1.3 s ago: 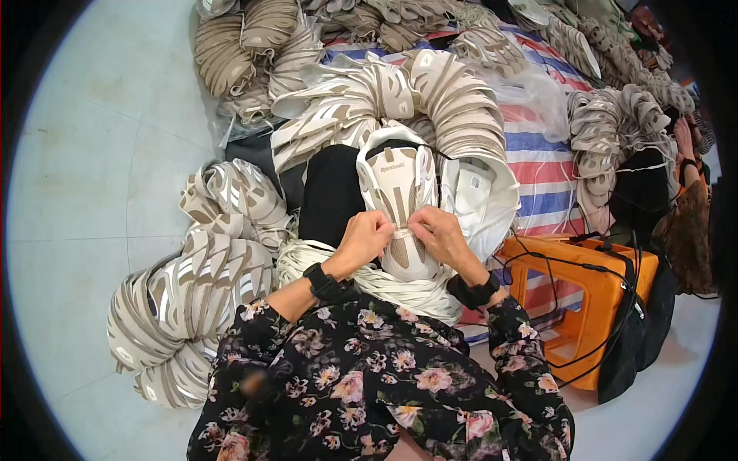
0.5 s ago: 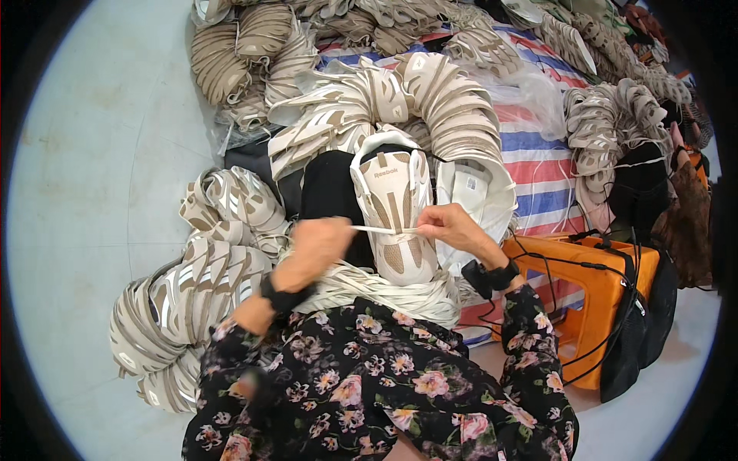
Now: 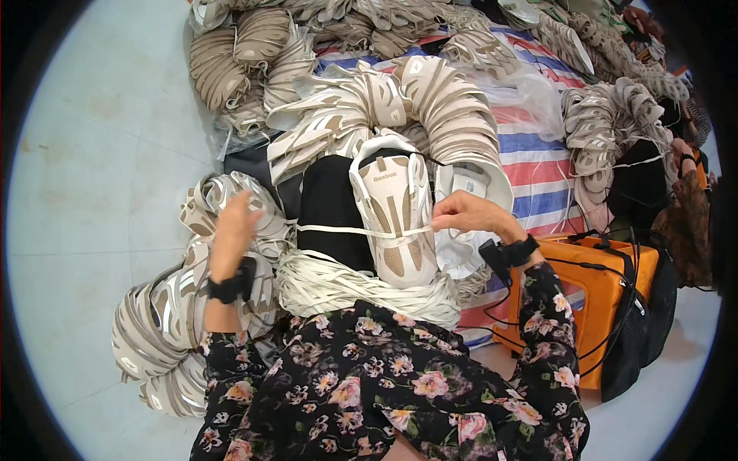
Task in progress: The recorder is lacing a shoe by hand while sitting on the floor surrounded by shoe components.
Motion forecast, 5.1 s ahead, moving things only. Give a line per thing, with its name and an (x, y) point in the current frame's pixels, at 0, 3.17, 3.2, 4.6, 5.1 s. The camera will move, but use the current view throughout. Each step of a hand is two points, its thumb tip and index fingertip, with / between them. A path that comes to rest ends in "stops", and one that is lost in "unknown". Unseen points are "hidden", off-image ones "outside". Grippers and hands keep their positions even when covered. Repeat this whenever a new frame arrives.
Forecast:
beige and white sneaker upper: (394, 212) (404, 226) (404, 226) (392, 221) (393, 220)
flat cream shoelace: (392, 236) (408, 265) (410, 246) (397, 230) (398, 229)
left hand: (257, 211)/(250, 193) (115, 163)/(125, 124) (203, 132)/(209, 95) (402, 211)/(400, 217) (404, 210)/(403, 215)
right hand: (435, 225)/(440, 233) (538, 194)/(533, 167) (492, 194)/(486, 173) (413, 227)/(413, 228) (414, 227)/(415, 236)

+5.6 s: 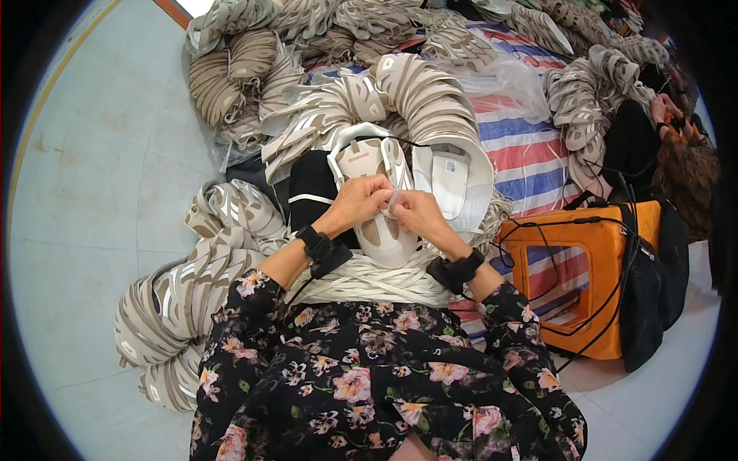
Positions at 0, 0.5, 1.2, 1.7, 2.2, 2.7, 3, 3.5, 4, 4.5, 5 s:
flat cream shoelace: (386, 207) (382, 208) (373, 208) (369, 215) (370, 224) (373, 225) (373, 226) (372, 222) (378, 211) (378, 216) (369, 217)
left hand: (387, 193)/(387, 198) (376, 173)/(379, 174) (329, 137)/(328, 137) (350, 203)/(352, 203) (366, 215)/(366, 224) (362, 216)/(364, 225) (368, 220)/(365, 221) (365, 219)/(353, 205) (370, 186)/(361, 181) (345, 136)/(357, 148) (332, 129)/(348, 128)
right hand: (393, 208)/(397, 212) (400, 202)/(401, 189) (399, 201)/(401, 191) (368, 194)/(369, 198) (376, 211)/(374, 206) (376, 212)/(373, 207) (376, 209)/(375, 204) (371, 206)/(366, 206) (376, 124)/(368, 118) (379, 158)/(380, 154) (346, 134)/(346, 142)

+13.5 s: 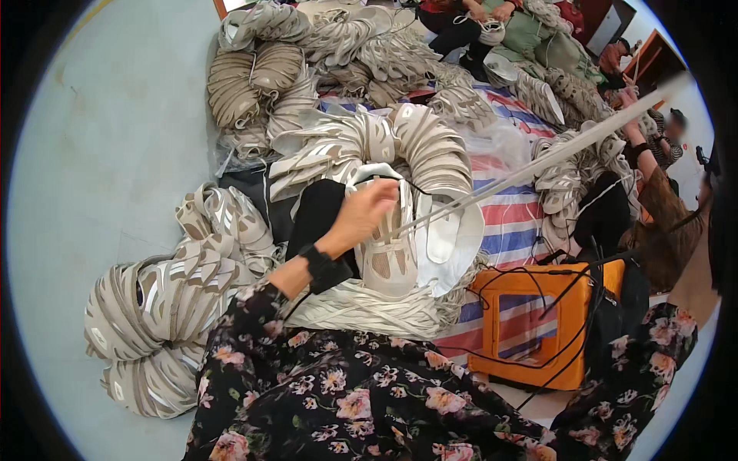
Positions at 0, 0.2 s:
left hand: (392, 204)/(395, 188) (408, 248)/(415, 239)

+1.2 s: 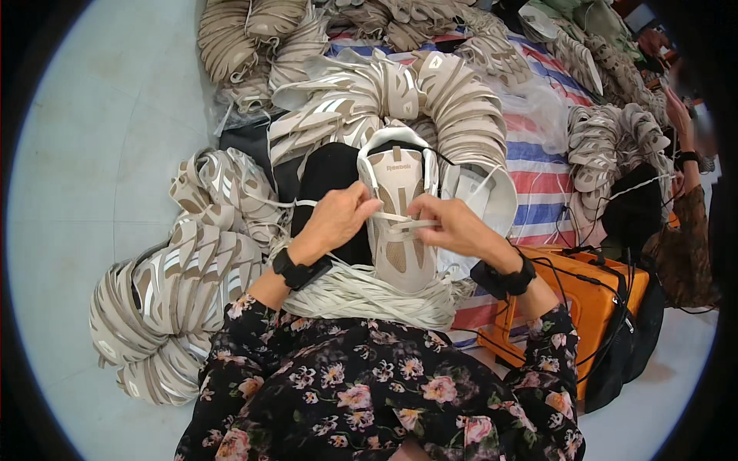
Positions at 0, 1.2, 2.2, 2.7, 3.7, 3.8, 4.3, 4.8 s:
beige and white sneaker upper: (400, 211) (382, 189) (390, 193) (389, 193) (399, 198) (399, 197) (402, 205) (398, 216)
flat cream shoelace: (399, 222) (383, 199) (405, 218) (409, 219) (385, 233) (386, 230) (404, 220) (395, 226)
left hand: (368, 201)/(361, 195) (41, 296)/(40, 290) (401, 177)/(403, 179) (417, 190)/(418, 198) (377, 216)/(374, 223) (377, 219)/(370, 207) (387, 231)/(384, 205) (369, 254)/(366, 243)

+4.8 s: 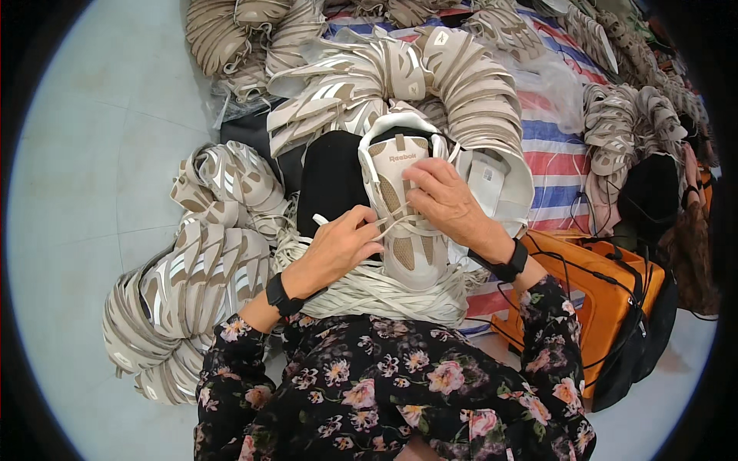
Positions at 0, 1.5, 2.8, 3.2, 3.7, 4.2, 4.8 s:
flat cream shoelace: (404, 221) (405, 222) (411, 209) stops
left hand: (377, 251)/(374, 240) (395, 231)/(385, 227) (369, 175)/(367, 175) (215, 181)/(209, 171) (384, 199)/(372, 185) (354, 194)/(344, 203) (242, 194)/(233, 188)
right hand: (420, 202)/(413, 192) (427, 200)/(419, 188) (444, 204)/(443, 193) (468, 152)/(472, 141) (421, 233)/(429, 223) (470, 210)/(472, 221) (438, 196)/(434, 183)

